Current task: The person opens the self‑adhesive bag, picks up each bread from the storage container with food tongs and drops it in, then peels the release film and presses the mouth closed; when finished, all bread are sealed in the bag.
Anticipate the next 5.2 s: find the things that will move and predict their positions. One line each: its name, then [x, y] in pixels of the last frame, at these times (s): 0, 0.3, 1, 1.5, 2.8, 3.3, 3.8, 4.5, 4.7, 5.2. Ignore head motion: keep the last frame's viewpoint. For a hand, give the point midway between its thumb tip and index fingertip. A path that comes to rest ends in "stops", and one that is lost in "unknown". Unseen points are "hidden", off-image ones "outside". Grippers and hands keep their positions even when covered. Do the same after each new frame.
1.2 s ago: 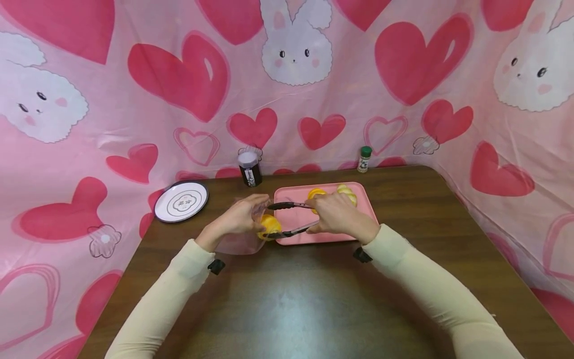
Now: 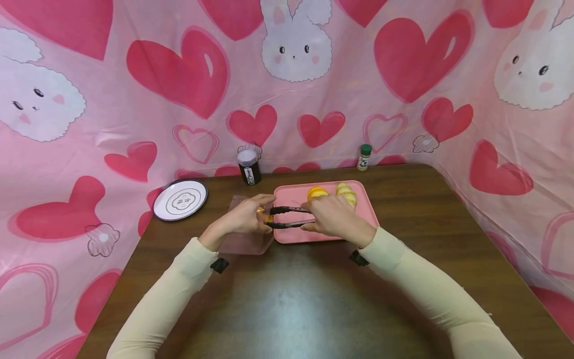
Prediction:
black-tipped metal food tongs: [292, 217] [291, 218] [287, 214] [284, 215] [290, 212] [302, 205] [326, 200] [341, 206] stops
small golden bread roll: [264, 216] [260, 213] [251, 208] [243, 209] hidden [248, 222] stops
left hand: [272, 215] [276, 216] [284, 217] [284, 214] [264, 206] stops
right hand: [302, 222] [301, 223] [298, 219] [291, 220] [296, 218] [314, 211] [338, 206] [354, 216] stops

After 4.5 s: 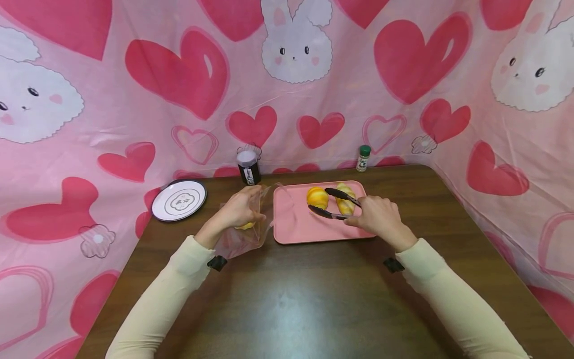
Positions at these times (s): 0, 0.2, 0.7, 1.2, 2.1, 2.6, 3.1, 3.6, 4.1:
black-tipped metal food tongs: [341, 206] [343, 207] [343, 206] [342, 204] [335, 197] [328, 199] [325, 207] [318, 208] [309, 210]
small golden bread roll: [317, 199] [317, 199] [319, 196] [318, 196] [298, 183] [287, 190] [286, 206] [283, 210] [276, 213]
left hand: [262, 203] [264, 203] [263, 203] [264, 204] [265, 207] [265, 209] [265, 212] [268, 214] [270, 215]
right hand: [354, 216] [355, 217] [355, 218] [354, 215] [349, 204] [344, 207] [341, 212] [333, 213] [323, 215]

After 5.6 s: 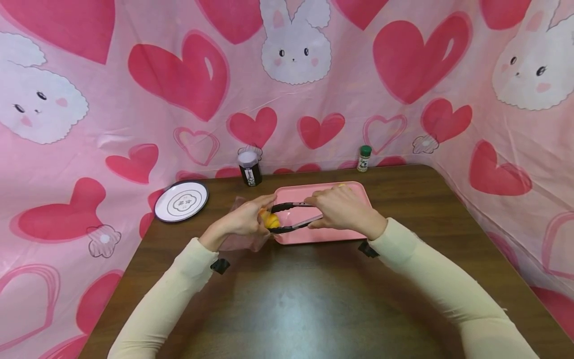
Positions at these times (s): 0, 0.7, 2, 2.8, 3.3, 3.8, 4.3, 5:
small golden bread roll: [268, 219] [263, 230] [260, 235] [260, 237] [265, 228] [261, 239] [263, 239] [258, 238]
right hand: [309, 219] [313, 219] [301, 225] [303, 229] [310, 225] [304, 232] [305, 233] [302, 223]

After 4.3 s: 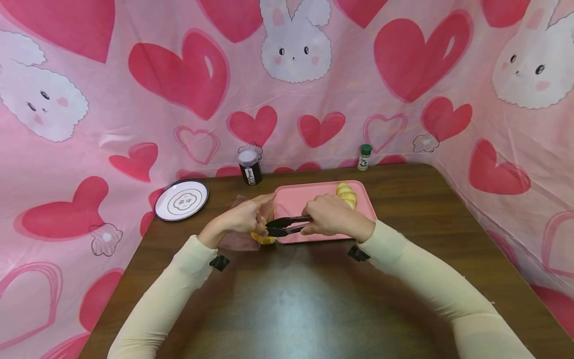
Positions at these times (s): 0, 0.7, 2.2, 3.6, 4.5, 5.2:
black-tipped metal food tongs: [293, 224] [292, 220] [288, 221] [283, 221] [297, 209] [327, 197]
small golden bread roll: [263, 237] [258, 236] [251, 231] [253, 234] [246, 226] [244, 224]
left hand: [270, 214] [272, 217] [271, 208] [277, 212] [259, 201] [258, 198]
right hand: [305, 231] [302, 222] [298, 226] [291, 227] [309, 213] [342, 202]

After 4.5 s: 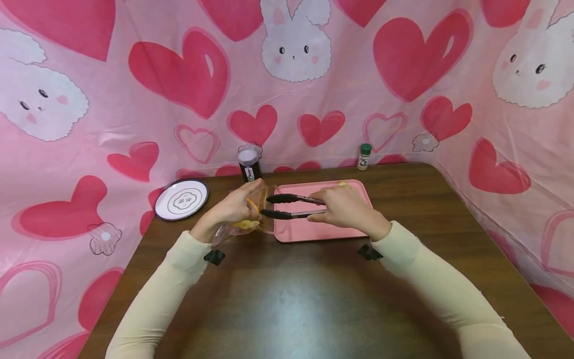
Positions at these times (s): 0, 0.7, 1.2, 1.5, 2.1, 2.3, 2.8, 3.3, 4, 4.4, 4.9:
black-tipped metal food tongs: [297, 207] [327, 196] [360, 200] [371, 204] [373, 212] [379, 213] [376, 210] [369, 207] [349, 209] [342, 210] [333, 213]
long pale striped croissant: [343, 185] [343, 185] [343, 185] [343, 185] [343, 195] [343, 195] [344, 195] [330, 190] [298, 195] [288, 197] [283, 205]
right hand: [309, 212] [342, 201] [372, 207] [384, 220] [386, 230] [388, 227] [387, 221] [383, 216] [366, 216] [360, 216] [349, 219]

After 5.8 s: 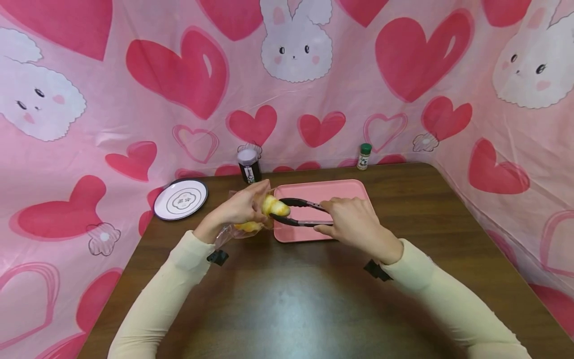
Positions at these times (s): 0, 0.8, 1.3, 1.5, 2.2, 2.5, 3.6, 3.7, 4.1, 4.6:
black-tipped metal food tongs: [306, 213] [296, 213] [292, 212] [291, 213] [288, 211] [287, 210] [299, 206] [304, 206] [331, 196] [365, 184]
long pale striped croissant: [271, 205] [265, 207] [256, 206] [260, 206] [254, 205] [248, 204] [256, 203] stops
left hand: [267, 200] [275, 206] [277, 208] [272, 204] [273, 206] [277, 209] [271, 201] stops
right hand: [321, 222] [310, 226] [306, 224] [305, 223] [302, 219] [298, 217] [313, 217] [317, 213] [345, 201] [379, 195]

